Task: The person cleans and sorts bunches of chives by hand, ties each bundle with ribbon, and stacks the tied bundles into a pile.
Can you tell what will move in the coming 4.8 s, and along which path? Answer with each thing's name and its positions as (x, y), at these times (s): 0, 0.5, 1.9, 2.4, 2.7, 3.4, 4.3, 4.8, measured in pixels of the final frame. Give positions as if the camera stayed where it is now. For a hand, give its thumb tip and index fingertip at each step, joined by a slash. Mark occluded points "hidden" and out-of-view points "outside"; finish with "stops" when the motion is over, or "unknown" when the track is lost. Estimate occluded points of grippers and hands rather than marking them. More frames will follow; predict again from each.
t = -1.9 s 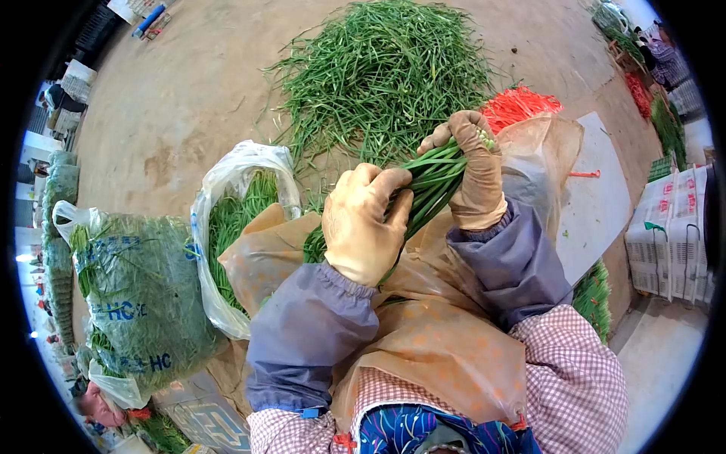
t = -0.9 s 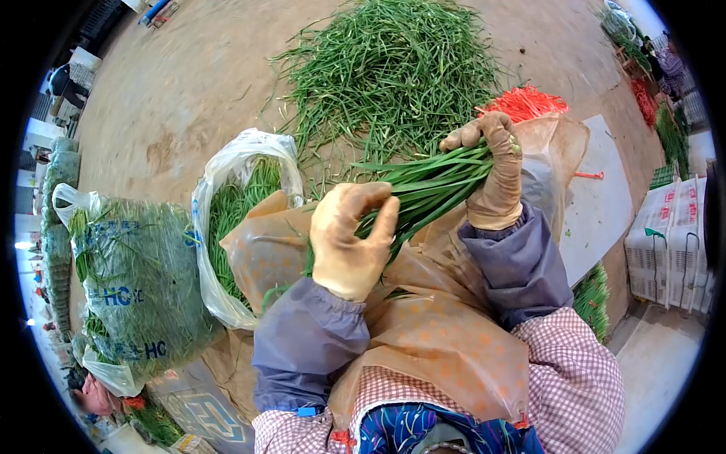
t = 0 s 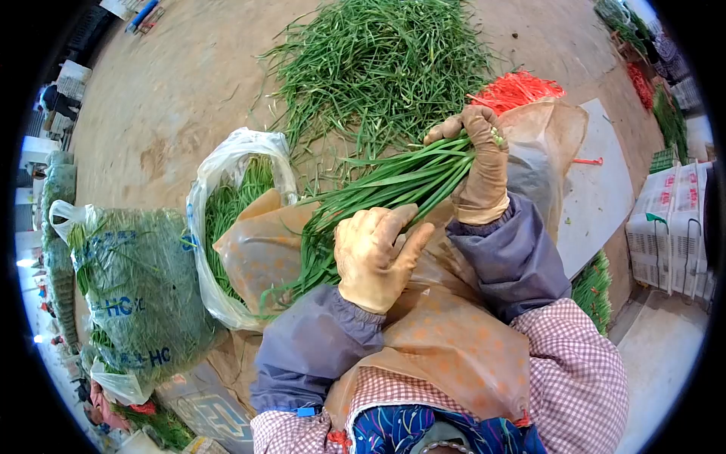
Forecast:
slim bunch of green chives: (391, 191) (401, 194) (391, 232) (392, 245) (432, 240) (658, 222) hidden hidden
left hand: (418, 227)/(412, 213) (391, 200)/(384, 182) (339, 184)/(360, 161) (375, 196)/(350, 122) (396, 195)/(403, 188) (296, 189)/(294, 162) (263, 185)/(235, 172) (272, 186)/(242, 173)
right hand: (471, 110)/(466, 113) (471, 117)/(466, 119) (418, 143)/(416, 152) (411, 143)/(411, 150) (418, 149)/(420, 161) (675, 127)/(669, 129) (263, 196)/(261, 196) (282, 178)/(285, 177)

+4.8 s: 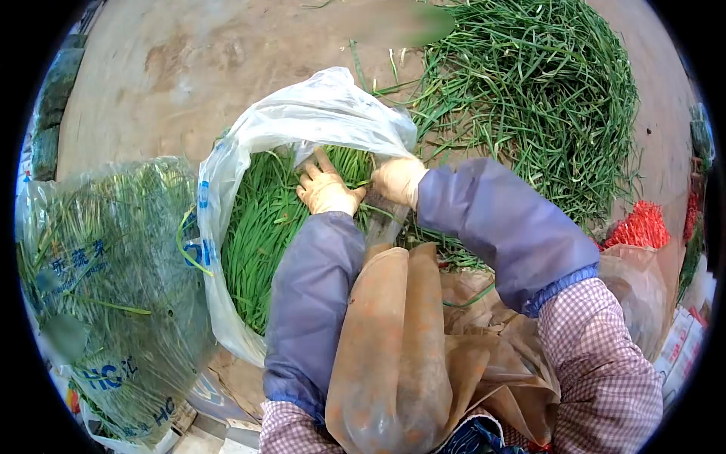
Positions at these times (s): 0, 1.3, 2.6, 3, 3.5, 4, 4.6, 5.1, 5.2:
thick bunch of green chives: (344, 176) (354, 234) (440, 288) (637, 223) hidden outside outside (521, 453) (510, 444)
left hand: (360, 192)/(313, 149) (366, 245)/(363, 202) (344, 305)/(329, 278) (321, 304)/(317, 284) unknown
right hand: (383, 189)/(384, 185) (396, 131)/(380, 139) (517, 245)/(520, 203) unknown

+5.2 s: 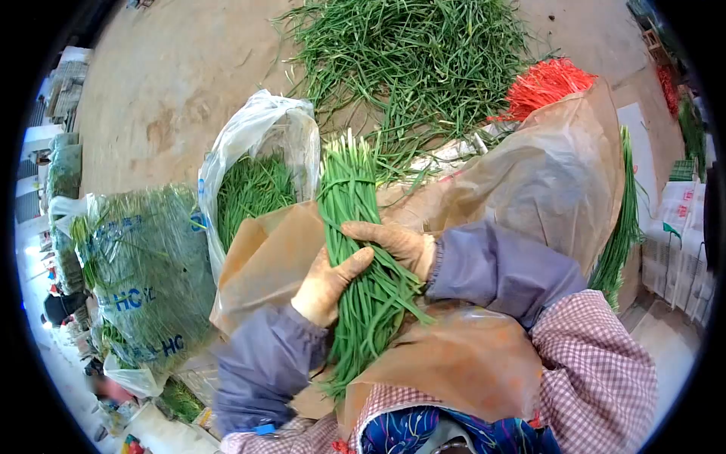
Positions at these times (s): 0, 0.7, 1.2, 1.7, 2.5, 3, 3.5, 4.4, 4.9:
thick bunch of green chives: (358, 250) (348, 198) (342, 166) (287, 211) (278, 276) (300, 283) (313, 295) (321, 280) (326, 280)
left hand: (368, 251)/(369, 231) (357, 189)/(352, 173) (375, 253)/(364, 235) (353, 323)/(341, 286) (319, 369)/(305, 337) (329, 372)/(318, 344) (344, 365)/(324, 339) stops
right hand: (346, 226)/(330, 237) (344, 158)/(346, 159) (323, 169)/(333, 138) (288, 261)/(288, 202) (309, 143)/(290, 142) (389, 28)/(384, 24) (327, 257)/(322, 232) (362, 179)/(350, 175) (337, 199)/(332, 175)

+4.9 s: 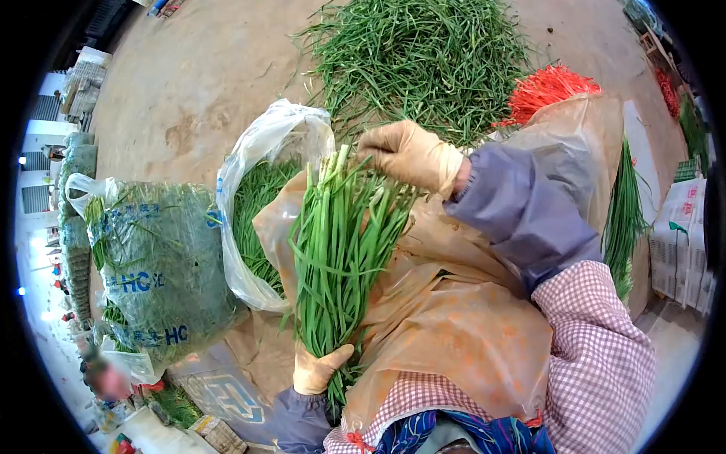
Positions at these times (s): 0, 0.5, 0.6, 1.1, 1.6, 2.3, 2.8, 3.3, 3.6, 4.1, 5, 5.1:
thick bunch of green chives: (340, 261) (341, 259) (339, 259) (339, 261) (344, 266) (327, 258) (331, 258) (345, 261) (349, 259) (353, 261) (367, 258) (369, 258)
left hand: (350, 350)/(336, 321) (351, 347)/(338, 320) (350, 349)/(337, 321) (349, 350)/(335, 318) (345, 350)/(333, 319) (343, 353)/(345, 342) (348, 348)/(346, 330) (357, 347)/(338, 315) (360, 347)/(341, 316) (359, 345)/(341, 312) stops
right hand: (356, 168)/(351, 153) (381, 210)/(376, 201) (380, 204)/(376, 195) (396, 167)/(378, 136) (384, 158)/(382, 158) (391, 208)/(377, 200) (386, 242)/(375, 223) (471, 92)/(471, 69) (376, 201)/(386, 179) (439, 267)/(404, 253) (470, 37)/(454, 38) (473, 93)/(477, 67)

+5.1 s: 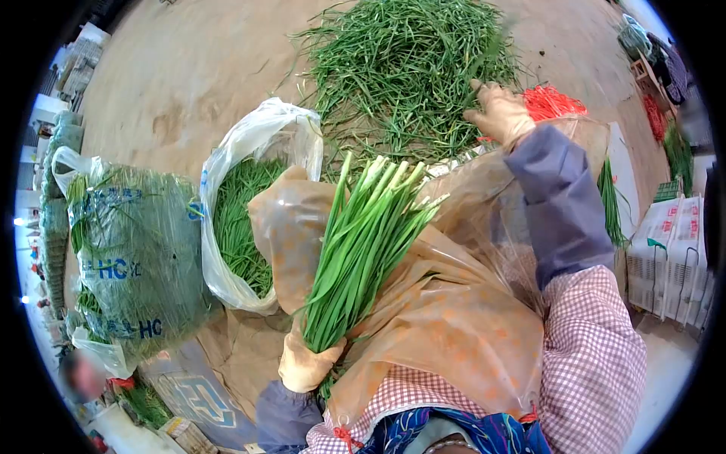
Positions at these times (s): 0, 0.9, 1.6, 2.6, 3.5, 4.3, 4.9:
thick bunch of green chives: (357, 255) (345, 253) (338, 244) (396, 272) (403, 266) (391, 273) (397, 270)
left hand: (341, 339)/(321, 306) (343, 343)/(331, 314) (340, 340)/(327, 313) (356, 261)/(339, 196) (394, 272)/(391, 232) (369, 257)/(389, 239) (372, 248)/(399, 235)
right hand: (467, 104)/(473, 81) (409, 149)/(404, 155) (455, 145)/(443, 144) (416, 152)/(369, 186) (436, 222)/(434, 205) (406, 216)/(382, 206) (399, 210)/(372, 174)

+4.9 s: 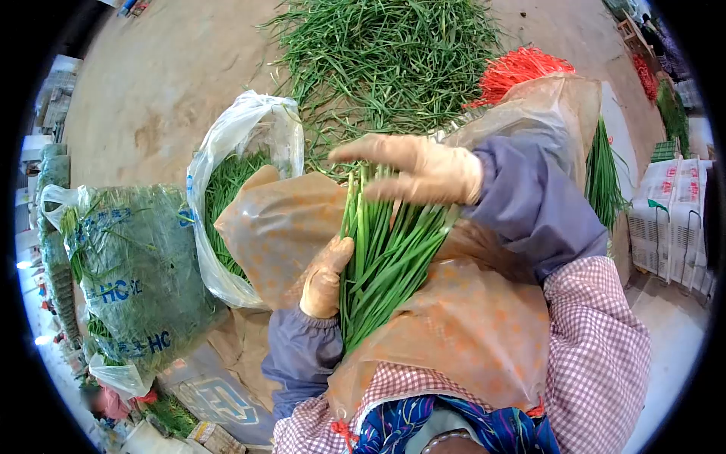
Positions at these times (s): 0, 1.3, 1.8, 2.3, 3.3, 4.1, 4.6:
thick bunch of green chives: (380, 259) (385, 245) (374, 266) (367, 259) (450, 170) (456, 141) (467, 145)
left hand: (349, 240)/(380, 221) (380, 261)/(375, 223) (383, 248)/(389, 220) (396, 236)/(403, 189) (407, 207)/(456, 179) (249, 191)/(248, 182) (414, 213)/(400, 208)
right hand: (371, 197)/(340, 162) (439, 189)/(400, 179) (409, 178)/(377, 169) (401, 152)/(367, 124) (510, 59)/(496, 41) (573, 55)/(560, 34) (573, 59)/(560, 40)

